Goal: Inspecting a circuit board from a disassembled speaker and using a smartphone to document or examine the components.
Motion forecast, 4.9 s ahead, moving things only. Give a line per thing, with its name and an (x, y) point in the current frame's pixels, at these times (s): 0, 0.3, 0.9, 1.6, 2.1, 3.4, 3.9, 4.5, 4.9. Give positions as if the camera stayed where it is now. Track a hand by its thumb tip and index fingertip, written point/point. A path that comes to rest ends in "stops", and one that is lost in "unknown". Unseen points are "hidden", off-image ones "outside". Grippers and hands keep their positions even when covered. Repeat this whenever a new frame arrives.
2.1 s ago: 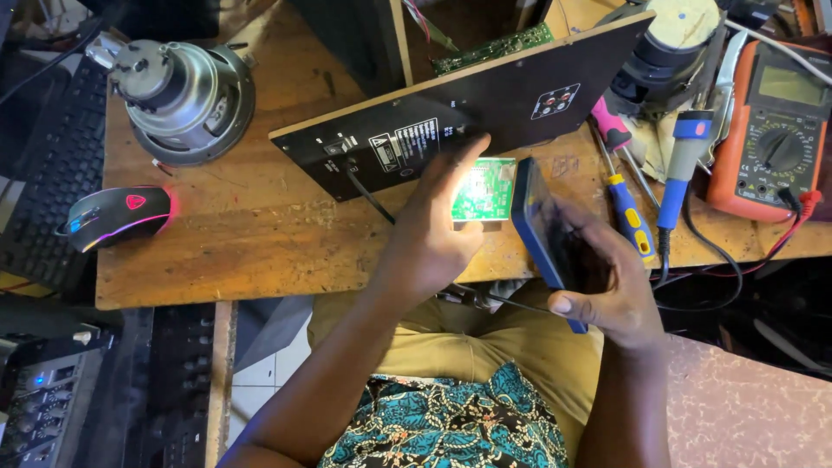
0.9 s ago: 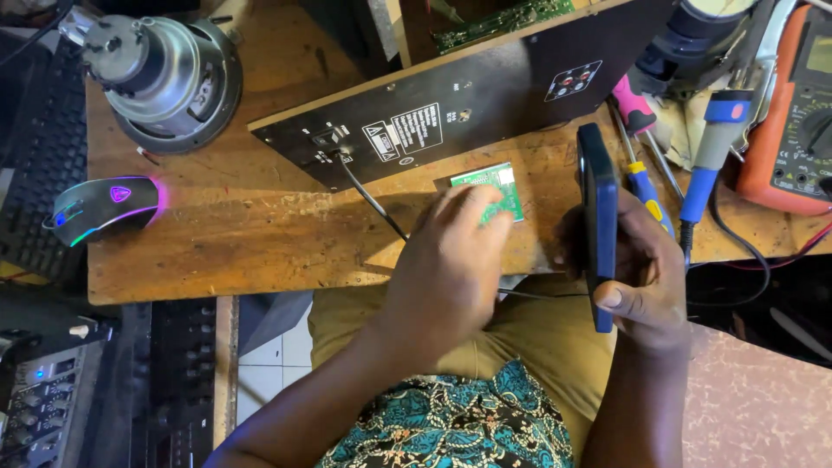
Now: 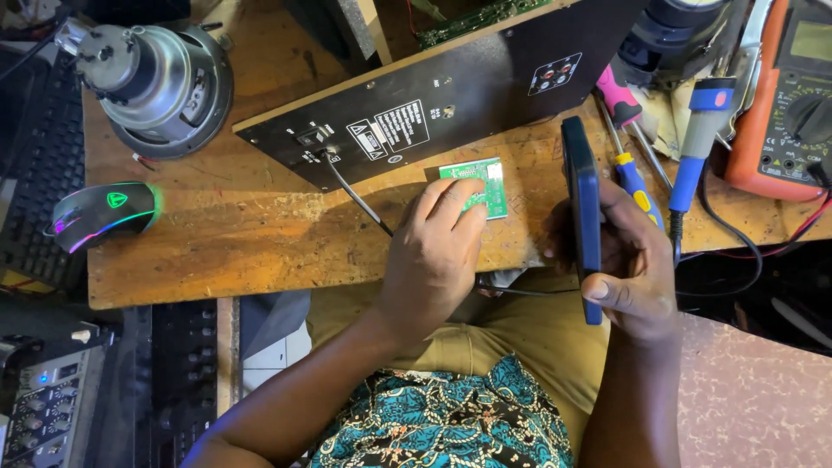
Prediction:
small green circuit board: (473, 191) (473, 191) (474, 193) (486, 220) (487, 222) (486, 225) stops
dark blue smartphone: (584, 220) (582, 219) (580, 221) (563, 245) (558, 245) (559, 249) (558, 251) stops
left hand: (472, 217)/(476, 219) (466, 216)/(474, 223) (465, 220)/(468, 173) (475, 254)/(484, 191) (481, 261)/(484, 195) (479, 261)/(481, 211) (475, 261)/(473, 224) (471, 260)/(474, 222) (472, 263)/(473, 215)
right hand: (591, 287)/(570, 184) (590, 288)/(569, 181) (593, 292)/(568, 182) (596, 329)/(552, 205) (591, 330)/(552, 205) (596, 333)/(547, 209) stops

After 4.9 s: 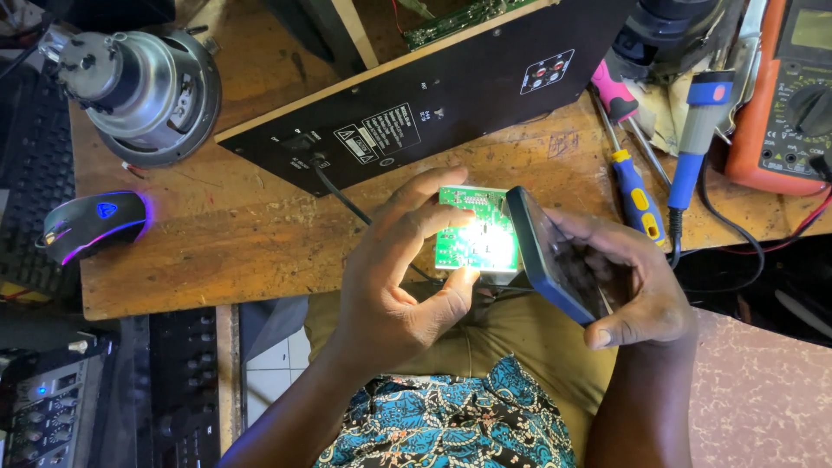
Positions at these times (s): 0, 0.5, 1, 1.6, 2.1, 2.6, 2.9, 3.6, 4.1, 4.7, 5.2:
small green circuit board: (476, 229) (482, 233) (481, 230) (482, 230) (480, 227) (481, 222) (485, 224) (488, 230) (484, 228) (481, 227) (466, 208)
dark blue smartphone: (558, 257) (561, 256) (560, 256) (560, 257) (561, 253) (560, 252) (564, 251) (563, 255) (562, 256) (560, 255) (571, 239)
left hand: (469, 268)/(468, 219) (464, 265)/(485, 201) (459, 260)/(485, 194) (465, 259)/(487, 199) (463, 254)/(475, 172) (480, 261)/(480, 164) (483, 261)/(482, 167) (489, 268)/(485, 169) (483, 267)/(482, 169) (479, 261)/(477, 172) (465, 235)/(467, 190)
right hand: (597, 340)/(547, 212) (596, 340)/(554, 211) (601, 337)/(549, 212) (601, 338)/(551, 214) (598, 336)/(551, 208) (603, 338)/(547, 207) (603, 338)/(553, 207) (601, 339)/(552, 209) (603, 340)/(552, 210) (597, 341)/(551, 209) (601, 331)/(556, 196)

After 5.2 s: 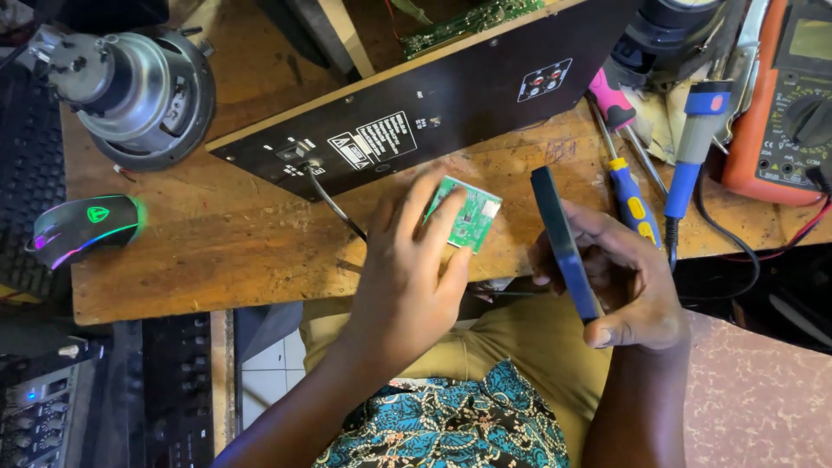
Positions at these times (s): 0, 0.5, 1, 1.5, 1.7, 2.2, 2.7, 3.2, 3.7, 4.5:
small green circuit board: (462, 214) (461, 214) (461, 214) (461, 214) (461, 214) (461, 214) (461, 212) (477, 244) (481, 249) (493, 250)
dark blue smartphone: (567, 247) (567, 245) (564, 247) (563, 247) (564, 246) (565, 245) (565, 245) (556, 263) (554, 268) (553, 287)
left hand: (461, 241)/(463, 197) (483, 419)/(507, 401) (443, 259)/(458, 236) (454, 273)/(456, 238) (448, 269)/(458, 244) (438, 241)/(453, 218) (443, 235)/(453, 181) (458, 268)/(477, 196) (461, 273)/(480, 196) (509, 272)/(501, 209)
right hand: (596, 340)/(552, 203) (597, 340)/(547, 208) (594, 341)/(553, 207) (594, 342)/(552, 209) (595, 343)/(554, 206) (594, 342)/(555, 206) (596, 340)/(555, 204) (590, 350)/(548, 216) (593, 352)/(543, 219) (597, 363)/(534, 237)

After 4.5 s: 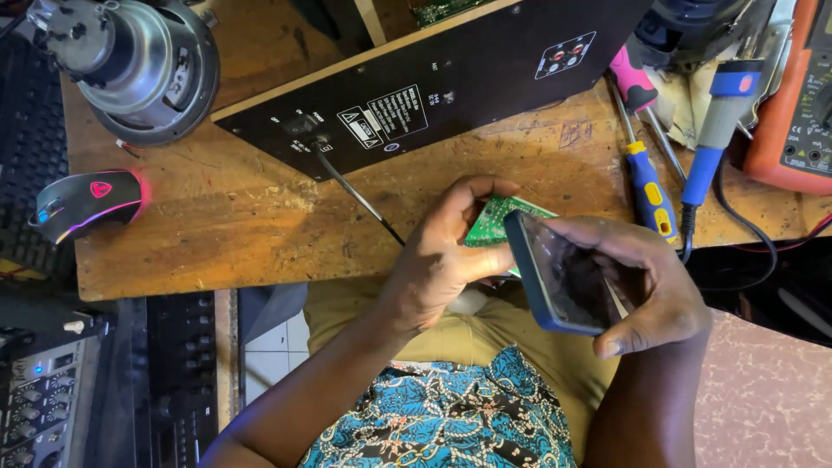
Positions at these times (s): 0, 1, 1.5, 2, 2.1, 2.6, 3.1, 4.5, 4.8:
small green circuit board: (504, 235) (494, 242) (493, 242) (491, 241) (490, 242) (488, 242) (491, 239) (494, 244) (496, 248)
dark blue smartphone: (566, 274) (565, 260) (567, 254) stops
left hand: (520, 258)/(513, 194) (481, 248)/(511, 194) (482, 253)/(505, 191) (482, 254)/(504, 195) (480, 254)/(502, 193) (477, 254)/(496, 194) (467, 257)/(493, 195) (468, 262)/(494, 203) (468, 274)/(492, 205)
right hand: (609, 352)/(546, 223) (604, 345)/(557, 212) (602, 342)/(559, 207) stops

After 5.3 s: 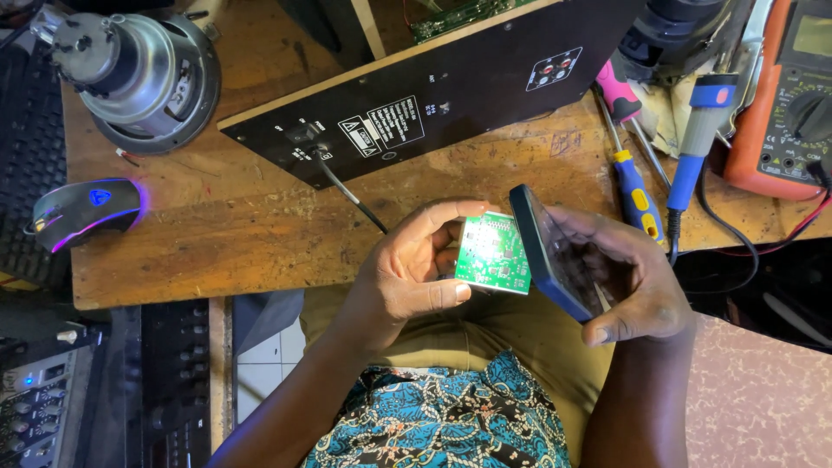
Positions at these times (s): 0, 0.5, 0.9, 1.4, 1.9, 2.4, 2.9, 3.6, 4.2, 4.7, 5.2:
small green circuit board: (494, 252) (493, 252) (492, 252) (491, 251) (492, 250) (492, 252) (491, 253) (489, 254) (487, 247) (472, 199) (474, 203)
dark blue smartphone: (556, 255) (557, 255) (556, 256) (556, 257) (557, 257) (557, 256) (557, 257) (559, 256) (560, 256) (585, 226) (513, 248)
left hand: (470, 292)/(487, 212) (463, 288)/(484, 211) (463, 288)/(484, 213) (461, 285)/(483, 208) (461, 283)/(482, 208) (461, 283)/(483, 208) (465, 286)/(484, 212) (460, 288)/(474, 203) (463, 280)/(470, 199) (458, 235)/(464, 174) (480, 277)/(508, 260)
right hand: (593, 339)/(550, 210) (593, 339)/(550, 211) (595, 340)/(554, 210) (595, 340)/(554, 212) (595, 340)/(553, 211) (596, 340)/(552, 212) (595, 341)/(551, 212) (598, 340)/(552, 209) (600, 341)/(549, 210) (595, 292)/(581, 183) (488, 303)/(538, 217)

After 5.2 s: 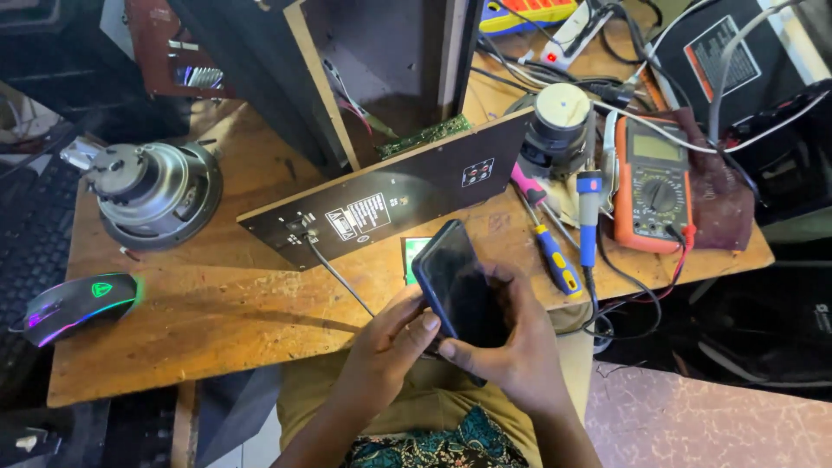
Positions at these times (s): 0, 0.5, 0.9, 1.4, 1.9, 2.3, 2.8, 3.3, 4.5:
small green circuit board: (424, 260) (424, 260) (424, 260) (424, 260) (424, 260) (424, 260) (424, 260) (450, 255) (537, 379)
dark blue smartphone: (459, 296) (451, 305) (450, 329) (439, 333) (437, 330) (404, 342) (240, 335) (246, 306) (298, 316)
left hand: (433, 319)/(457, 308) (414, 304)/(460, 289) (409, 307)/(467, 301) (400, 319)/(453, 311) (396, 315)/(443, 312) (360, 334)/(426, 319) (196, 319)/(229, 313) (245, 290)/(206, 264) (530, 426)/(511, 338)
right hand: (443, 343)/(477, 272) (445, 346)/(475, 278) (498, 314)/(503, 274) (485, 332)/(499, 276) (466, 377)/(435, 347) (502, 355)/(479, 353) (439, 284)/(462, 226) (465, 264)/(466, 214) (576, 378)/(537, 339)

